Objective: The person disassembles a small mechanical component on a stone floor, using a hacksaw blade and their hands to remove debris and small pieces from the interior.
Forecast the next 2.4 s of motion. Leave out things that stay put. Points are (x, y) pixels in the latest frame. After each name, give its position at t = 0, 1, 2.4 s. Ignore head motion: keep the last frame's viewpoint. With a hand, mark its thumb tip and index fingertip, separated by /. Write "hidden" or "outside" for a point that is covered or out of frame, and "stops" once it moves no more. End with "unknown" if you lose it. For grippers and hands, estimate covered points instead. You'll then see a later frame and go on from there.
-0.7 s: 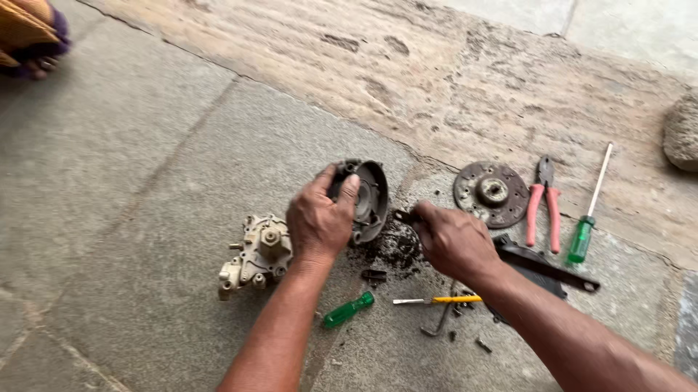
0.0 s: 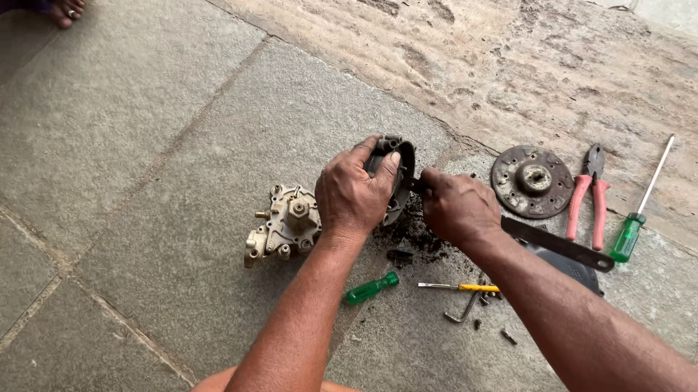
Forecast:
black hacksaw blade: (508, 225) (522, 217) (500, 229)
right hand: (428, 188)/(422, 194) (423, 188)/(415, 187) (424, 185)/(418, 179)

